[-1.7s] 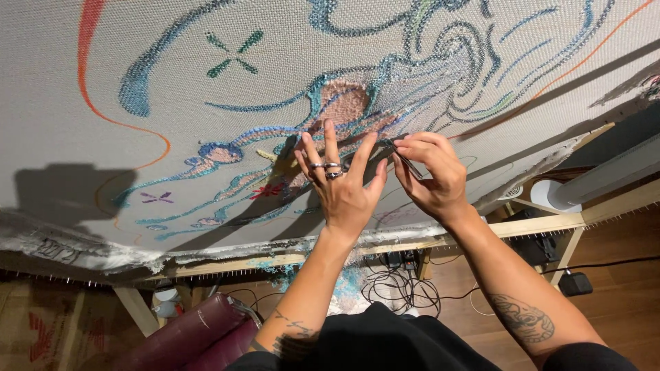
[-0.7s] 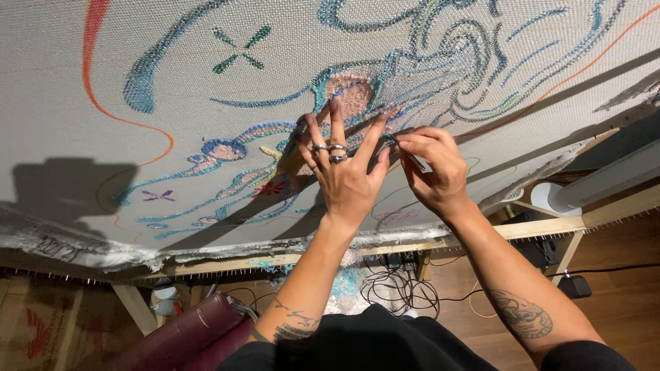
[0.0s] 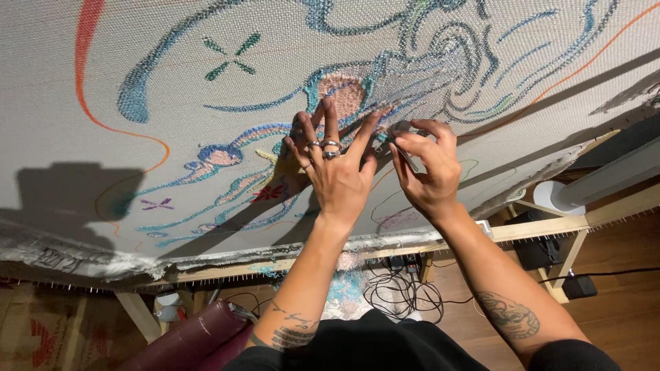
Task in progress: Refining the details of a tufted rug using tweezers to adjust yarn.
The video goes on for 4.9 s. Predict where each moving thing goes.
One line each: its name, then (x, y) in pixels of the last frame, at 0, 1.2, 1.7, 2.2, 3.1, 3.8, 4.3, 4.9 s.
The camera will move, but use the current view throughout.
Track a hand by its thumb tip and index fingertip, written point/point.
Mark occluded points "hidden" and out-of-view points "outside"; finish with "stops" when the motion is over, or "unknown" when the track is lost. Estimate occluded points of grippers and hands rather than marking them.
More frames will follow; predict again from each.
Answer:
thin metal tweezers: (403, 153) (402, 147) (401, 146) (408, 151) (406, 141) (404, 139) (400, 139) (413, 141)

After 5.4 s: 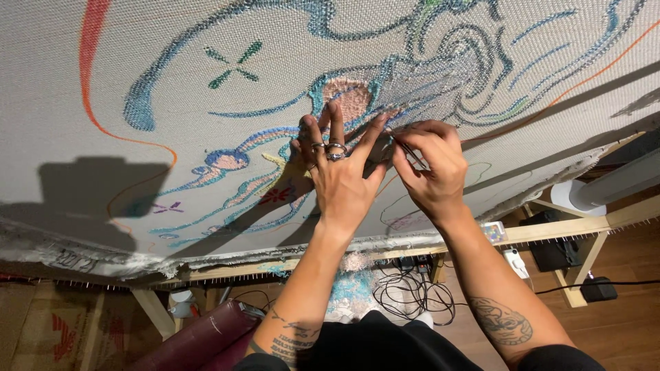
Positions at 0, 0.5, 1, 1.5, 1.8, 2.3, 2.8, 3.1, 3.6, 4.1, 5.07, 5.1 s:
thin metal tweezers: (408, 150) (405, 149) (407, 148) (414, 145) (415, 147) (408, 153) (407, 152) (410, 146) (445, 152) (424, 153) (414, 149) (416, 149)
left hand: (386, 164)/(388, 118) (385, 163)/(388, 118) (384, 162)/(389, 119) (383, 164)/(387, 120) (386, 162)/(388, 119) (383, 162)/(387, 120) (389, 159)/(388, 119) (387, 161)/(389, 120) (394, 141)/(384, 129) (390, 133)/(384, 132) (380, 156)/(374, 135) (382, 156)/(374, 134)
right hand: (394, 142)/(396, 138) (393, 141)/(389, 137) (395, 140)/(395, 134) (398, 140)/(397, 137) (398, 141)/(400, 134) (395, 144)/(390, 140) (394, 143)/(393, 140) (396, 139)/(396, 134) (419, 147)/(435, 137) (408, 148)/(418, 144) (396, 144)/(404, 140) (397, 144)/(406, 140)

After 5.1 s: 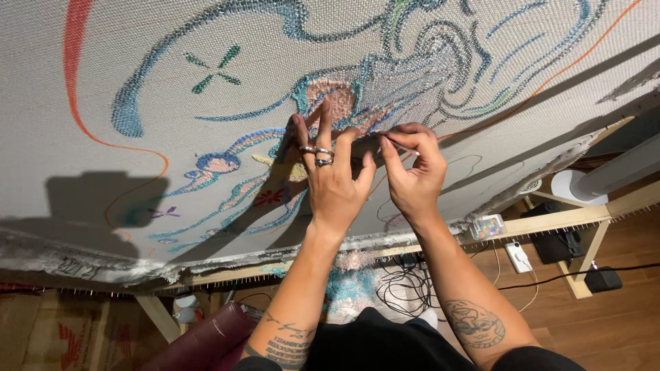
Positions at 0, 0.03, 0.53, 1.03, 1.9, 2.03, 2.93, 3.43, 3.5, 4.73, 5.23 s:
thin metal tweezers: (400, 144) (402, 144) (407, 150) (400, 148) (391, 150) (398, 152) (398, 158) (388, 152) (390, 154) (390, 154) (399, 160)
left hand: (368, 153)/(360, 132) (369, 153)/(360, 130) (376, 156)/(363, 127) (376, 160)/(370, 115) (365, 167)/(360, 126) (365, 166)/(360, 125) (366, 164)/(360, 124) (366, 165)/(360, 123) (366, 165)/(360, 123) (370, 170)/(357, 132) (367, 169)/(357, 130)
right hand: (383, 140)/(390, 136) (383, 140)/(392, 135) (387, 147)/(396, 141) (387, 142)/(391, 143) (378, 142)/(383, 143) (382, 145)/(387, 145) (380, 153)/(386, 152) (378, 142)/(381, 142) (376, 147)/(380, 146) (377, 142)/(381, 143) (385, 151)/(391, 150)

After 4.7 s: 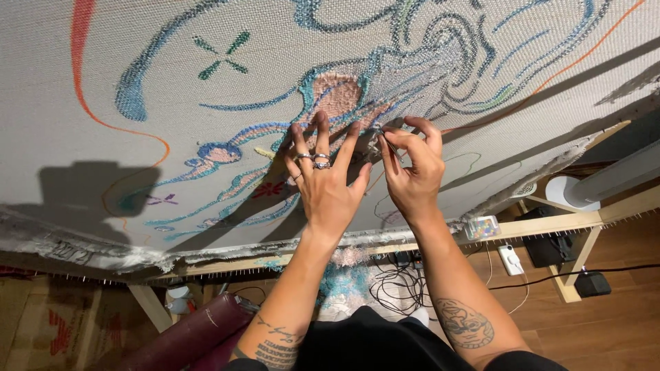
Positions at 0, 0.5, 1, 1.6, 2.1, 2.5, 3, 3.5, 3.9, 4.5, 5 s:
thin metal tweezers: (392, 147) (401, 154) (394, 150) (395, 145) (391, 160) (392, 145) (392, 147) (388, 143) (396, 148) (392, 165) (417, 166)
left hand: (371, 164)/(361, 125) (368, 163)/(360, 123) (360, 161)/(359, 121) (357, 161)/(358, 117) (363, 159)/(359, 115) (363, 161)/(358, 116) (365, 160)/(358, 114) (363, 162)/(358, 114) (368, 160)/(358, 116) (370, 162)/(361, 119) (358, 200)/(344, 164)
right hand: (379, 136)/(383, 136) (387, 145)/(393, 144) (383, 139)/(386, 142) (384, 134)/(388, 133) (376, 151)/(381, 151) (380, 131)/(386, 133) (380, 137)/(387, 135) (376, 134)/(380, 134) (383, 136)/(389, 134) (375, 157)/(379, 157) (396, 162)/(402, 161)

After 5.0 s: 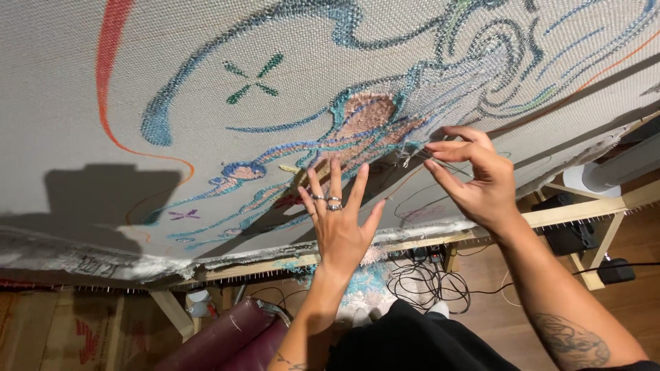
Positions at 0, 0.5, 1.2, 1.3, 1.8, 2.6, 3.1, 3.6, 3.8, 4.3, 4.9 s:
thin metal tweezers: (448, 165) (544, 180) (533, 173) (513, 170) (452, 164) (422, 158) (420, 145) (426, 146) (423, 151) (429, 159) (425, 151)
left hand: (384, 202)/(369, 166) (333, 257)/(317, 224) (346, 237)/(326, 209) (367, 223)/(348, 193) (411, 190)/(412, 157) (387, 164)/(384, 130) (386, 166)/(383, 131) (386, 168)/(384, 133) (386, 174)/(383, 139) (387, 182)/(381, 147) (388, 180)/(378, 148)
right hand: (424, 162)/(432, 160) (523, 186)/(536, 184) (516, 178)/(527, 174) (495, 174)/(505, 171) (432, 158)/(441, 154) (405, 152)/(409, 153) (410, 138)/(415, 138) (415, 139)/(422, 138) (411, 142)/(416, 142) (413, 149)/(417, 152) (409, 140)/(415, 142)

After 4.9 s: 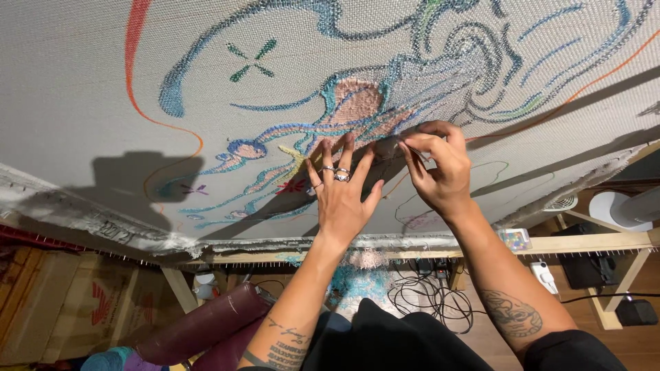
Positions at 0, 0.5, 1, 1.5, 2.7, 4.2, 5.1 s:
left hand: (383, 180)/(375, 147) (384, 180)/(376, 145) (385, 179)/(376, 143) (385, 180)/(376, 143) (391, 163)/(395, 120) stops
right hand: (401, 141)/(405, 143) (400, 141)/(404, 142) (399, 150)/(403, 152) (397, 147)/(400, 152) (402, 147)/(406, 149) (397, 140)/(400, 144) (391, 150)/(398, 153)

